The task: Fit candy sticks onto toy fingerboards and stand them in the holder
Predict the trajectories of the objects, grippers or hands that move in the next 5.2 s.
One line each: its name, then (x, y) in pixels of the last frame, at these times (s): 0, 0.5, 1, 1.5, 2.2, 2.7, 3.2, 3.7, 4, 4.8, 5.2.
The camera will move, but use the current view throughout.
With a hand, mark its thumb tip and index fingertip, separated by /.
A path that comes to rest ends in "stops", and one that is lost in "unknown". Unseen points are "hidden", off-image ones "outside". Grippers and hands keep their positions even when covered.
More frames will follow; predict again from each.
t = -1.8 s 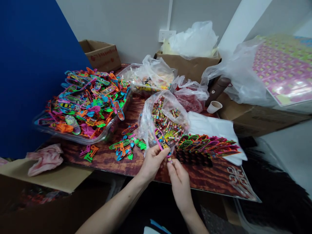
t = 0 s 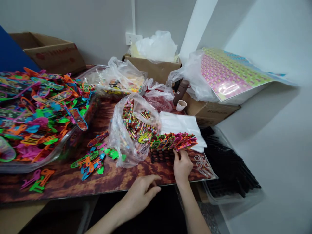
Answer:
orange toy fingerboard: (98, 139) (98, 139) (98, 139) (98, 139) (99, 141) (101, 142) (111, 147) (106, 148) (109, 150) (110, 149) (115, 149)
wrapped candy stick: hidden hidden hidden hidden hidden hidden (132, 150) (129, 156) (127, 158) (126, 162) (131, 162)
left hand: (159, 188)/(164, 180) (187, 160)/(191, 147) (184, 161)/(189, 146) (135, 182)/(143, 172) (102, 140)/(103, 132) (97, 147)/(102, 142) (105, 152)/(105, 141) (110, 149)/(114, 154) (113, 151)/(117, 155) (119, 154)/(119, 160) (126, 153)/(124, 161)

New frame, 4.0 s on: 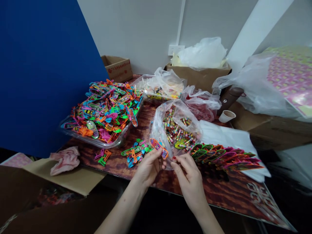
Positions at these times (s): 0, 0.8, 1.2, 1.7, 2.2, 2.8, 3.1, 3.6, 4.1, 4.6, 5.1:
orange toy fingerboard: (159, 148) (161, 147) (164, 148) (163, 144) (164, 146) (172, 144) (177, 145) (219, 166) (233, 173) (227, 166) (241, 166)
wrapped candy stick: (175, 160) (173, 163) (176, 165) (180, 168) (174, 162) (180, 163) (184, 166) hidden hidden hidden hidden
left hand: (163, 149)/(164, 154) (170, 154)/(167, 159) (175, 154)/(171, 162) (171, 148)/(166, 157) (175, 152)/(170, 160) (182, 153)/(176, 162) (185, 155)/(180, 163) (220, 176)/(210, 181) (202, 180)/(203, 177) (209, 176)/(215, 175) (235, 162)/(234, 163)
right hand: (174, 163)/(170, 163) (171, 167)/(172, 176) (172, 166)/(171, 172) (181, 161)/(170, 170) (175, 164)/(174, 173) (184, 165)/(180, 174) (186, 168)/(184, 177) (210, 183)/(207, 179) (218, 173)/(218, 173) (215, 169)/(214, 168) (218, 170)/(214, 168)

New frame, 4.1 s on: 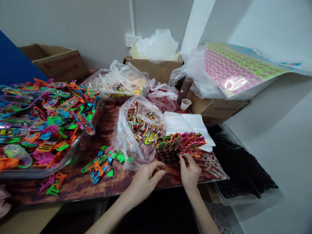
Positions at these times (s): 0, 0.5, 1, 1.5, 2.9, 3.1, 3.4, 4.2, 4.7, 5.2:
orange toy fingerboard: (190, 153) (186, 148) (193, 146) (194, 146) hidden hidden hidden hidden hidden hidden
green fingerboard with red print: (120, 157) (120, 157) (120, 157) (120, 157) (118, 155) (125, 157) (127, 152) (132, 152) (131, 154) (131, 151)
wrapped candy stick: hidden hidden hidden hidden (136, 157) (141, 158) (141, 160) (146, 166) (139, 167) (143, 167)
left hand: (164, 171)/(166, 167) (167, 166)/(172, 163) (187, 146)/(186, 146) (183, 152)/(185, 139) (104, 157)/(103, 162) (114, 156)/(109, 161) (125, 157)/(126, 159) (137, 154)/(137, 161) (136, 156)/(137, 165) (138, 156)/(137, 162)
right hand: (180, 157)/(181, 156) (178, 154)/(178, 153) (180, 154)/(178, 153) (180, 156)/(179, 153) (133, 148)/(133, 147) (132, 155)/(132, 155) (131, 159)/(132, 163) (143, 170)/(141, 161) (138, 169)/(141, 164) (143, 166)/(141, 168)

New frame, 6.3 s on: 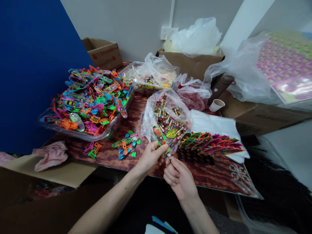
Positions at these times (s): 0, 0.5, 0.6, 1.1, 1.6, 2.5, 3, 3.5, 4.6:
green fingerboard with red print: (161, 139) (165, 139) (165, 139) (168, 139) (173, 139) (207, 149) (203, 152) (213, 150) hidden
wrapped candy stick: (169, 156) (171, 156) (171, 156) (174, 157) (178, 156) hidden hidden hidden hidden
left hand: (170, 145)/(164, 153) (173, 146)/(166, 153) (174, 147)/(166, 153) (174, 147)/(168, 154) (179, 145)/(172, 153) (183, 155)/(184, 151) (182, 160)/(185, 159) (214, 146)/(213, 147) (159, 145)/(163, 141)
right hand: (173, 156)/(167, 164) (174, 157)/(169, 166) (174, 158)/(169, 166) (175, 159)/(170, 167) (178, 161)/(175, 165) (199, 157)/(198, 158) (196, 153)/(195, 155) (198, 154)/(196, 153) (184, 158)/(181, 156)

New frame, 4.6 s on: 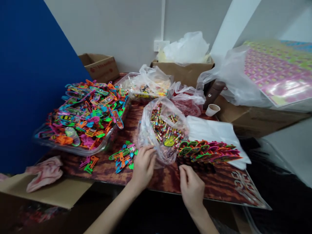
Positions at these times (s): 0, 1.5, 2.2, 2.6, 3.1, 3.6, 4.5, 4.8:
green fingerboard with black and yellow print: (125, 151) (133, 151) (127, 153) (147, 152) (149, 161) (142, 152) stops
wrapped candy stick: hidden hidden (147, 162) (155, 153) (161, 159) (159, 163) (162, 170) (161, 168)
left hand: (155, 157)/(159, 152) (134, 143)/(134, 143) (133, 150)/(135, 150) (146, 159)/(148, 157) (158, 167)/(157, 170) (149, 153)/(148, 162) (151, 155)/(149, 165) (152, 154)/(150, 163)
right hand: (182, 169)/(179, 166) (141, 164)/(142, 157) (145, 151)/(143, 158) (149, 153)/(153, 160) (152, 157)/(152, 160) (157, 165)/(159, 159) (158, 169)/(156, 169) (158, 168)/(156, 166)

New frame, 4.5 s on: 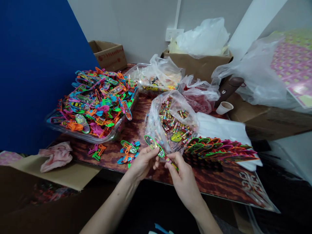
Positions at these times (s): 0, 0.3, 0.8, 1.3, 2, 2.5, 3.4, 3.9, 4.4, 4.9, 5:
green fingerboard with black and yellow print: (155, 146) (154, 144) (157, 142) (162, 144) (165, 145) (195, 153) (204, 157) (214, 154) stops
left hand: (161, 148)/(158, 158) (162, 147)/(160, 156) (165, 146)/(161, 155) (169, 149)/(164, 157) (173, 151)/(167, 158) (191, 164)/(192, 154) (187, 160)/(191, 155) (205, 153)/(209, 154) (211, 155)/(215, 155) stops
right hand: (168, 162)/(166, 162) (168, 161)/(165, 159) (168, 162)/(164, 168) (170, 163)/(166, 168) (171, 165)/(169, 172) (195, 166)/(193, 162) (196, 159)/(197, 158) (198, 159)/(196, 158) (199, 160)/(196, 160) (200, 159)/(197, 157) (199, 159)/(197, 157)

